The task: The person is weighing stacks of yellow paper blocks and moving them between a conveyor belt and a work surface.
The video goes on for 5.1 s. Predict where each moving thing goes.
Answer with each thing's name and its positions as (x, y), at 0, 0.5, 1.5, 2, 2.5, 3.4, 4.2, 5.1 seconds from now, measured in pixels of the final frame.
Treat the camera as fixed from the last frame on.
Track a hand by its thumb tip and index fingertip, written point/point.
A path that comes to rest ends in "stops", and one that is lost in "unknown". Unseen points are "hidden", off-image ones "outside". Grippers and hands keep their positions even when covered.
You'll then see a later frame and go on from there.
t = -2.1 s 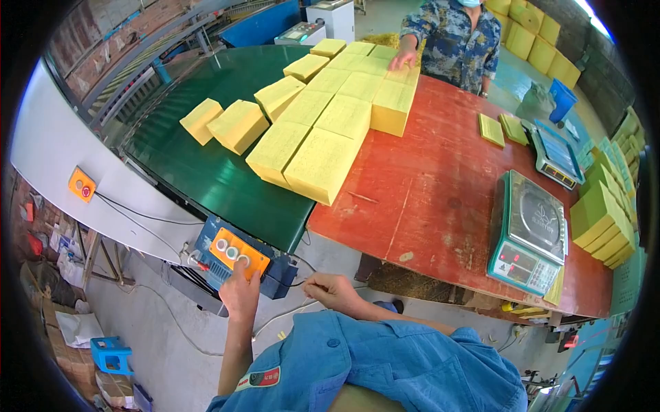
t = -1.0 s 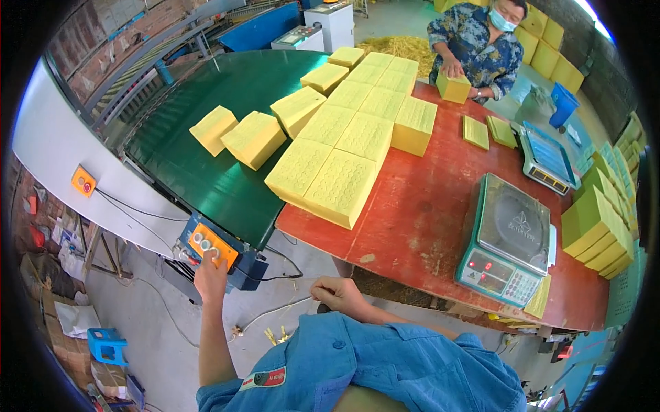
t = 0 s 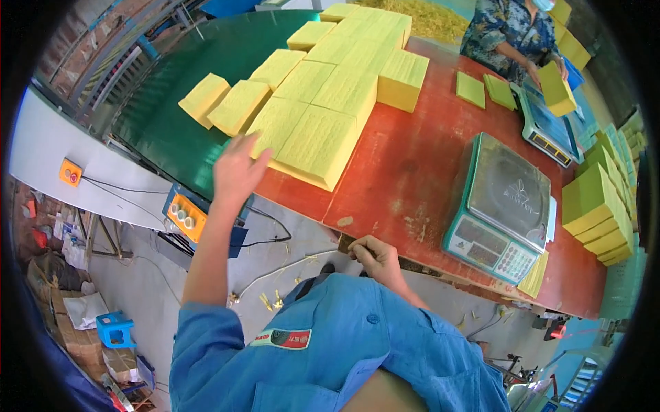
yellow paper block: (318, 147) (324, 158) (521, 174) (526, 185) stops
yellow paper block: (349, 93) (349, 93) (349, 93) (349, 93) (349, 104) (374, 223) (371, 249) (552, 155)
left hand: (267, 152)/(257, 135) (333, 145)/(328, 125) (496, 168)/(506, 167) (463, 177)/(466, 188) (364, 109)/(338, 82) (323, 234)/(333, 237) (332, 258)/(348, 238) (558, 126)/(543, 129)
right hand: (357, 248)/(353, 249) (335, 246)/(330, 247) (540, 204)/(546, 182) (541, 205)/(540, 186) (506, 225)/(508, 202) (390, 220)/(398, 201) (428, 250)/(423, 237) (560, 173)/(551, 170)

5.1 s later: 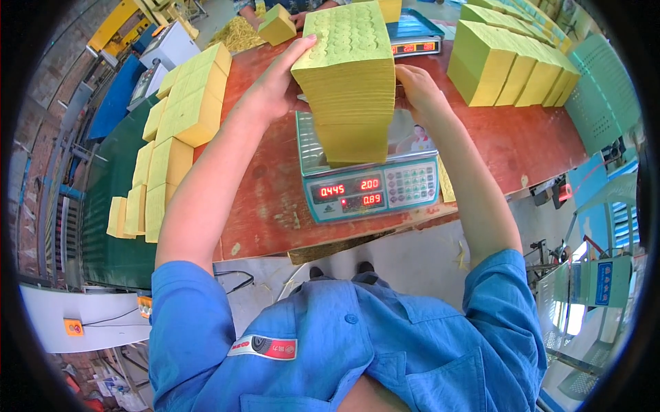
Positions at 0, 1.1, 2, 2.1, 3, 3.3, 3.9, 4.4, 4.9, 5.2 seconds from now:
yellow paper block: (353, 141) (363, 135) (363, 126) stops
left hand: (313, 38)/(327, 49) (311, 79)/(341, 74) (270, 229)/(282, 233) (270, 230)/(281, 233) (272, 223)/(284, 226) (254, 209)/(265, 211) (263, 156)/(271, 159) (265, 134)/(277, 136) (360, 171)/(365, 170) (461, 216)/(464, 187)
right hand: (389, 68)/(377, 74) (394, 69)/(388, 67) (415, 221)/(404, 220) (415, 221)/(404, 220) (392, 233)/(384, 233) (339, 239)/(331, 240) (316, 234)/(311, 238) (362, 229)/(354, 231) (471, 198)/(470, 190) (469, 211)/(472, 201)

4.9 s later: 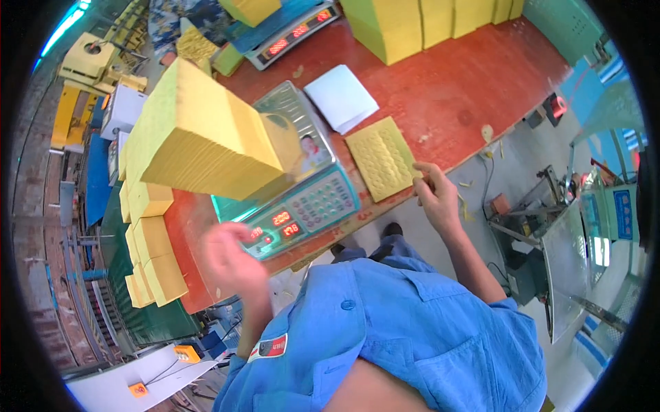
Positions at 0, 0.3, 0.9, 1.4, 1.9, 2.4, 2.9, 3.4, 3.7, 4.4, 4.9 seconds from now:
thin bundle of yellow paper sheets: (383, 158) (383, 158) (387, 160) (440, 177) (143, 83) (173, 95) (169, 109) (167, 111) (159, 119) (159, 119) hidden
left hand: (237, 234)/(245, 228) (407, 209)/(400, 175) (418, 203)/(405, 169) (429, 205)/(414, 165) (122, 129)/(132, 137) (155, 111)/(159, 121) (154, 121)/(158, 134) (158, 121)/(164, 137) (140, 134)/(160, 144) (135, 161)/(160, 158) (161, 224)/(181, 220)
right hand: (414, 184)/(414, 173) (422, 196)/(425, 180) (432, 187)/(426, 194) (463, 198)/(456, 191) (193, 76)/(202, 72) (185, 87)/(188, 61) (192, 94)/(186, 75) (192, 87)/(189, 77) (203, 83)/(192, 74) (216, 66)/(204, 59) (354, 113)/(340, 112)

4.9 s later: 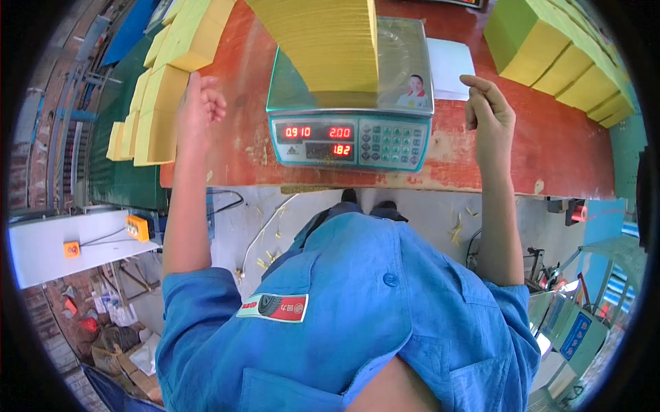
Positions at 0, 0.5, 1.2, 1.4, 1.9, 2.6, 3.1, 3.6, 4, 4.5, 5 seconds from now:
yellow paper block: (338, 70) (338, 70) (344, 96) (334, 117) (378, 98) (559, 157) (604, 161) (612, 155) (616, 145) stops
yellow paper block: (322, 23) (322, 23) (323, 21) (351, 30) (351, 19) (568, 118) (620, 137) (628, 138) stops
thin bundle of yellow paper sheets: hidden hidden outside (347, 15) outside (588, 115) (630, 139) hidden hidden hidden hidden
left hand: (194, 74)/(217, 82) (215, 38)/(249, 46) outside outside outside (577, 104)/(560, 107) (625, 138)/(610, 133) (634, 136)/(624, 136) (619, 163)/(614, 160) (322, 151)/(338, 158) (171, 126)/(182, 127)
right hand: (476, 90)/(463, 79) (444, 93)/(432, 86) (402, 20)/(383, 27) (418, 51)/(409, 47) (390, 131)/(373, 125) (571, 165)/(557, 157) (579, 181)/(586, 178) (565, 178)/(572, 171) (563, 181)/(566, 175) (487, 139)/(479, 134) (238, 173)/(232, 174)

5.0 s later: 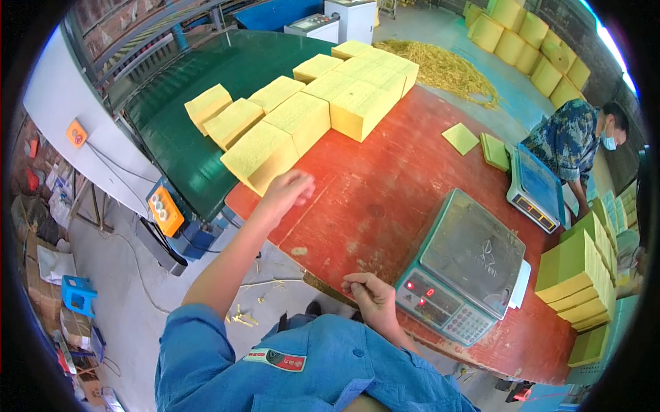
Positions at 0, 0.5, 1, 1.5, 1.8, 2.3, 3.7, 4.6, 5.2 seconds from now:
yellow paper block: (359, 110) (357, 118) (366, 126) (346, 249) (342, 263) (471, 247) (478, 245) stops
yellow paper block: (384, 88) (384, 88) (384, 88) (384, 88) (384, 88) (384, 88) (377, 97) (349, 213) (301, 254)
left hand: (312, 178)/(315, 186) (368, 104)/(354, 97) (381, 131)/(369, 113) (338, 283)/(359, 240) (327, 270)/(342, 231) (439, 227)/(455, 232) (395, 94)/(382, 87) (325, 228)/(355, 226) (284, 261)/(285, 250)
right hand: (356, 285)/(349, 281) (358, 249)/(350, 243) (344, 250)/(336, 245) (328, 310)/(323, 301) (321, 304)/(322, 282) (476, 276)/(493, 271) (403, 224)/(407, 204) (367, 214)/(382, 196) (319, 272)/(340, 241)

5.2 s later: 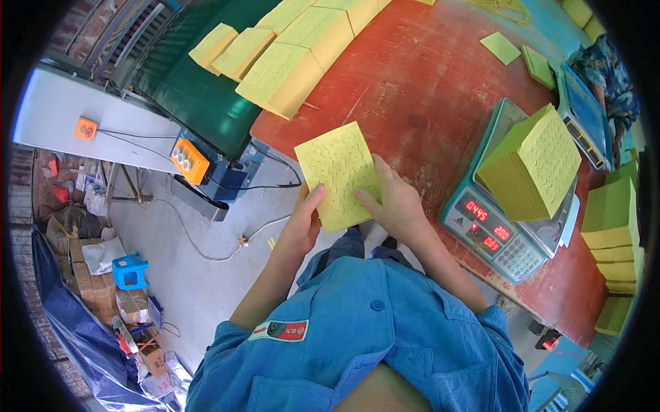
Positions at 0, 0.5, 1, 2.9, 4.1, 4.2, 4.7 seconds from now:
yellow paper block: (530, 165) (530, 165) (530, 165) (517, 186) (543, 174) stops
yellow paper block: (338, 176) (337, 184) (583, 137) (566, 131) (569, 156) stops
left hand: (319, 187)/(321, 174) (301, 180)/(322, 172) (598, 92)/(582, 99) (523, 124)/(522, 119) (330, 262)/(338, 264) (331, 264)/(339, 266) (365, 269)/(371, 272)
right hand: (360, 195)/(380, 158) (388, 200)/(393, 188) (593, 190)/(584, 164) (569, 185)/(558, 164) (437, 312)/(433, 305) (433, 318)/(430, 311) (442, 322)/(437, 316)

